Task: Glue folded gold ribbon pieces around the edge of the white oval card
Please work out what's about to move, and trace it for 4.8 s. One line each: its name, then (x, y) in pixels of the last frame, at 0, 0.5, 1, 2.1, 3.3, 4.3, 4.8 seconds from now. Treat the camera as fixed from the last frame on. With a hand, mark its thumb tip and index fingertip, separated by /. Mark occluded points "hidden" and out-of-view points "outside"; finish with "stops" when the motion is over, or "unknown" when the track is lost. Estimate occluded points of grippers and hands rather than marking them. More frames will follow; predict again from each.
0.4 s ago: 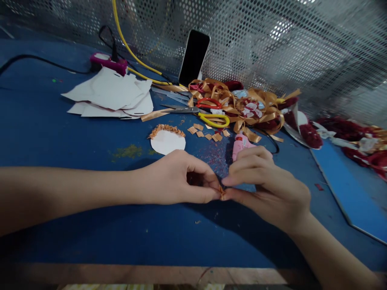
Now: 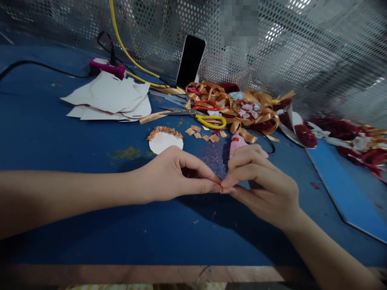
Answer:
scissors with yellow and red handles: (198, 114) (198, 114) (198, 114) (198, 114) (195, 114) (274, 117) (254, 187)
folded gold ribbon piece: (221, 188) (215, 189) (222, 176) (219, 175) (213, 160) (211, 143) (209, 138)
left hand: (219, 189)/(219, 188) (208, 192)/(207, 194) (218, 176)/(215, 175) (218, 180)/(214, 178) (217, 154)/(209, 163) (216, 142)/(205, 147) (217, 145)/(209, 149)
right hand: (222, 184)/(224, 186) (213, 185)/(211, 182) (224, 175)/(224, 176) (224, 173)/(223, 174) (203, 116)/(201, 111) (253, 130)/(263, 109) (234, 204)/(247, 171)

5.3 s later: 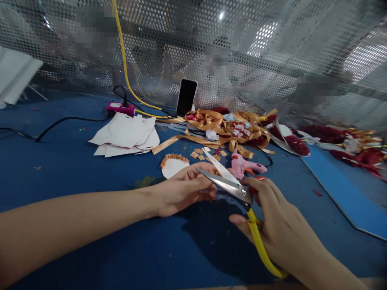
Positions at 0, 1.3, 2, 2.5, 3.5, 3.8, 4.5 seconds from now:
white oval card with gold trim: (174, 166) (174, 166) (174, 166) (182, 172) (210, 202) stops
pink hot glue gun: (243, 166) (243, 166) (239, 166) (237, 166) (245, 156) (235, 162) (233, 161)
scissors with yellow and red handles: (247, 198) (201, 134) stops
folded gold ribbon piece: hidden (213, 170) hidden hidden (205, 168) (209, 194) (208, 192)
left hand: (222, 182)/(218, 179) (217, 174)/(208, 176) (221, 169)/(213, 175) (205, 156)/(202, 163) (203, 168)/(201, 174) (204, 191)/(207, 196) (203, 190)/(204, 194)
right hand: (230, 211)/(240, 183) (201, 139)/(196, 132) (214, 170)/(207, 169) (248, 168)/(243, 161) (242, 168)/(250, 165) (238, 172)/(244, 169) (236, 172)/(239, 168)

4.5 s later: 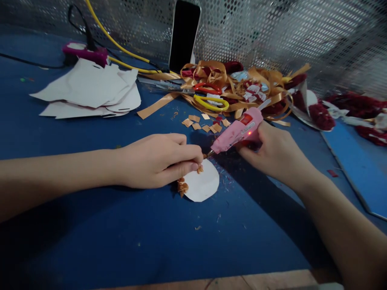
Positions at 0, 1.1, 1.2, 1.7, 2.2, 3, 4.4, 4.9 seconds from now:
pink hot glue gun: (239, 131) (239, 131) (240, 130) (241, 130) (251, 130) stops
folded gold ribbon piece: (200, 169) (200, 170) (201, 170) (200, 170) (200, 170) (212, 160) (208, 156) (210, 155)
left hand: (193, 166)/(194, 171) (193, 166)/(194, 170) (193, 166)/(194, 170) (192, 166)/(194, 170) (192, 165)/(195, 171) (206, 157)/(204, 162) (191, 170)/(203, 153) (191, 171)/(203, 152)
right hand: (241, 146)/(247, 140) (243, 144)/(252, 143) (244, 144)/(253, 143) (245, 143)/(253, 142) (253, 138)/(258, 118) (218, 164)/(220, 160) (213, 157)/(213, 158) (217, 156)/(216, 158)

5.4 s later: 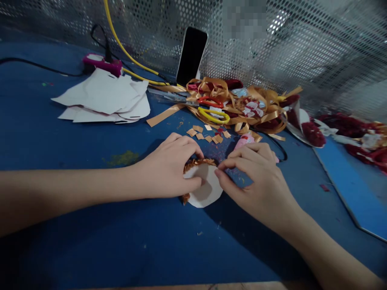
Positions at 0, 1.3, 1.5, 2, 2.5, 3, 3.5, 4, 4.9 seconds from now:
white oval card with gold trim: (203, 184) (201, 141) (200, 137) (201, 146) (171, 153) (162, 153) stops
pink hot glue gun: (246, 143) (246, 143) (246, 143) (246, 143) (245, 148) (253, 133) (257, 127) (265, 123) (228, 157)
folded gold ribbon piece: (213, 164) (223, 137) (223, 138) (224, 138) (189, 144) (182, 146) stops
small gold ribbon square: hidden hidden hidden hidden hidden hidden hidden (205, 157) (200, 196)
left hand: (200, 179)/(200, 161) (201, 142)/(196, 139) (201, 143)/(196, 137) (200, 147)/(194, 138) (170, 149)/(177, 122) (182, 119)/(178, 124) (194, 134)/(195, 135) (207, 153)/(204, 159) (190, 230)/(196, 208)
right hand: (218, 170)/(220, 172) (326, 136)/(328, 161) (315, 135)/(312, 160) (302, 135)/(295, 155) (256, 149)/(259, 149) (258, 145)/(257, 137) (257, 140)/(260, 139) (261, 136)/(261, 134) (231, 168)/(236, 165)

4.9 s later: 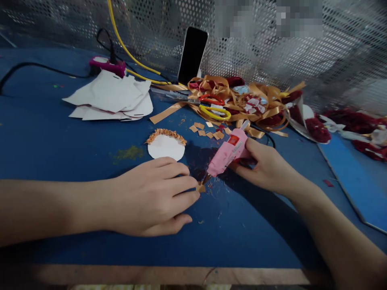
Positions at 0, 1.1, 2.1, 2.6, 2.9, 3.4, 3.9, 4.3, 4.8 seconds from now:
pink hot glue gun: (229, 152) (228, 153) (237, 156) (244, 142) (250, 157) (353, 242) stops
left hand: (192, 218)/(197, 199) (190, 210)/(200, 197) (190, 211)/(196, 199) (191, 205)/(200, 198) (189, 198)/(194, 192) (184, 192)/(186, 195) (186, 193)/(186, 192) (195, 202)/(190, 186) (198, 187)/(205, 173)
right hand: (232, 163)/(237, 159) (236, 161)/(238, 159) (243, 154)/(238, 150) (247, 148)/(244, 135) (251, 162)/(246, 152) (263, 148)/(252, 140) (235, 161)/(218, 155) (233, 162)/(218, 160) (211, 190)/(208, 186)

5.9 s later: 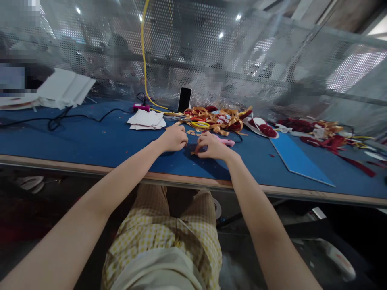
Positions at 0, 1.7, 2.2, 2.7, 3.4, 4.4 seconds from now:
small gold ribbon square: (193, 153) (195, 139) (194, 136) (195, 137) (198, 133) (198, 135)
right hand: (194, 154)/(195, 150) (197, 140)/(196, 142) (196, 140)/(197, 139) (196, 139)/(195, 139) (200, 135)/(200, 136) (198, 136)/(200, 136)

